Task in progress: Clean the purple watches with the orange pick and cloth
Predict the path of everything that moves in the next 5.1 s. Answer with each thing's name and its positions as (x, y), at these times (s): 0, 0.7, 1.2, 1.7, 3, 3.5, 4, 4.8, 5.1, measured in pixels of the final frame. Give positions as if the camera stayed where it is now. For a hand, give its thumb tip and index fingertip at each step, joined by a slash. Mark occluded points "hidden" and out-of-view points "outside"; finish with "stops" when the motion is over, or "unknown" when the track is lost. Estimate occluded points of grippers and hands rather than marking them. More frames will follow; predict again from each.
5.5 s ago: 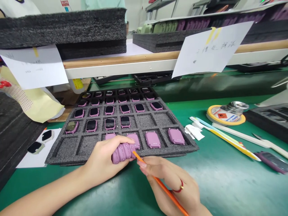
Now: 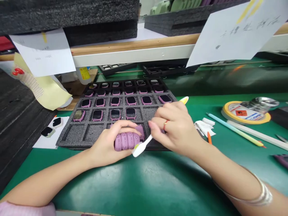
white and yellow toothbrush: (160, 127) (181, 114) (189, 115) (191, 111) (236, 136) stops
small white cloth: hidden hidden hidden hidden (205, 103) (160, 118) (142, 143) (141, 136) (140, 136)
stack of purple watches: (127, 142) (120, 144) (120, 151) (126, 148) hidden (126, 141) (127, 144) (127, 140) (127, 141)
left hand: (137, 150)/(136, 128) (134, 155)/(130, 128) (137, 167)/(131, 135) (137, 159)/(135, 133) unknown
right hand: (155, 109)/(162, 123) (176, 103)/(174, 120) (182, 104)/(178, 120) (183, 101)/(179, 119) (201, 100)/(202, 97) (157, 121)/(158, 116) (143, 140)/(142, 142) (143, 137)/(142, 142) (144, 138)/(142, 144)

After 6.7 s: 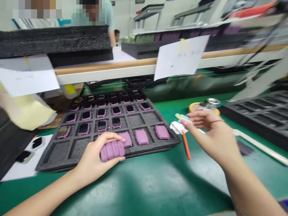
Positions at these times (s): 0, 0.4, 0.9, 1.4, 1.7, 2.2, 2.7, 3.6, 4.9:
white and yellow toothbrush: (198, 127) (209, 131) (150, 141) (147, 117) (147, 120) (145, 134) (193, 130) (186, 132) (186, 132)
small white cloth: (167, 144) (197, 142) stops
stack of purple watches: (112, 151) (107, 149) (113, 152) (114, 151) (114, 151) (113, 153) (109, 150) (104, 158) (107, 152)
left hand: (121, 156)/(119, 141) (119, 152)/(114, 136) (124, 159)/(119, 132) (124, 157)/(119, 131) (124, 159)/(118, 132) (124, 161)/(119, 135) (123, 157)/(113, 132) (120, 167)/(112, 136) (123, 174)/(116, 136)
right hand: (179, 120)/(183, 117) (193, 124)/(193, 123) (147, 138)/(154, 145) (133, 123)/(141, 129) (133, 128)/(142, 130) (135, 132)/(142, 131) (180, 115)/(178, 110) (89, 180)/(98, 119) (99, 163)/(94, 114)

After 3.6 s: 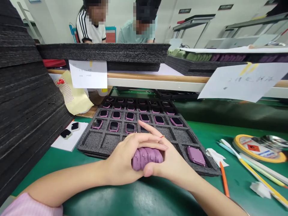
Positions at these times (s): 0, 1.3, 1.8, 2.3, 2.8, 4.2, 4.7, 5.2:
stack of purple watches: (147, 158) (152, 154) (144, 155) (143, 153) (137, 146) (135, 148) (134, 149) (132, 146)
left hand: (161, 172)/(161, 142) (168, 180)/(158, 142) (160, 174)/(155, 142) (158, 165)/(153, 142) (138, 132)/(150, 143) (134, 133)/(149, 142) (134, 135)/(146, 142) (140, 137)/(148, 143)
right hand: (140, 172)/(137, 121) (138, 160)/(154, 118) (138, 175)/(140, 127) (141, 168)/(142, 128) (144, 152)/(149, 154) (166, 150)/(162, 150) (161, 169)/(142, 163) (139, 157)/(138, 135)

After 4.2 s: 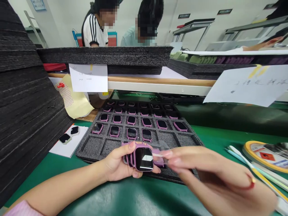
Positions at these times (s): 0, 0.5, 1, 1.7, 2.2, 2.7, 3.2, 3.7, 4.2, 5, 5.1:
stack of purple watches: (136, 157) (136, 158) (133, 155) (135, 155) (136, 153) (136, 153) (136, 153) (132, 152) (133, 154) (137, 155) (137, 157)
purple watch: (144, 158) (145, 159) (145, 159) (148, 161) (149, 161) (149, 161) (148, 162) (148, 160) (147, 160) (166, 139) (168, 137)
left hand: (136, 141)/(152, 150) (136, 143)/(149, 150) (142, 145)/(151, 151) (151, 165)/(147, 149) (148, 155)/(148, 146) (149, 155)/(147, 147) (150, 157)/(146, 148) (143, 146)/(144, 146) (142, 149)/(150, 150) (139, 138)/(150, 150) (139, 137)/(149, 154)
right hand: (172, 162)/(168, 163) (167, 185)/(145, 176) (141, 167)/(140, 143) (143, 171)/(142, 147) (144, 174)/(144, 147) (143, 175)/(145, 145) (144, 174)/(145, 146) (147, 175)/(149, 148) (150, 167)/(145, 147) (154, 163)/(155, 150) (146, 168)/(150, 160)

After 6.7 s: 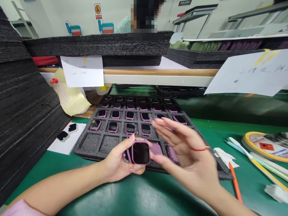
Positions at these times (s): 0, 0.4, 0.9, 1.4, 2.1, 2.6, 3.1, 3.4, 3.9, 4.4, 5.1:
stack of purple watches: (135, 153) (136, 153) (130, 150) (130, 150) (135, 151) (136, 152) (136, 154) (137, 154) (134, 152) (131, 153) (130, 153)
purple watch: (141, 153) (142, 152) (146, 154) (145, 157) (194, 135) stops
purple watch: hidden hidden hidden hidden (141, 150) (142, 150) (141, 153) (142, 154) (143, 153) (142, 153) (143, 160)
left hand: (137, 134)/(150, 146) (138, 135)/(148, 147) (139, 136)/(146, 148) (140, 137)/(147, 148) (141, 133)/(152, 146) (139, 132)/(149, 151) (135, 133)/(155, 153) (137, 134)/(155, 149) (137, 135)/(151, 150) (135, 135)/(150, 150) (140, 135)/(148, 152)
right hand: (154, 153)/(159, 127) (157, 171)/(141, 166) (141, 164)/(142, 141) (143, 165)/(141, 142) (184, 135)/(178, 124) (144, 152)/(148, 155) (141, 165)/(144, 139) (155, 152)/(157, 130) (155, 172)/(141, 167) (154, 167)/(143, 165) (140, 172)/(142, 145)

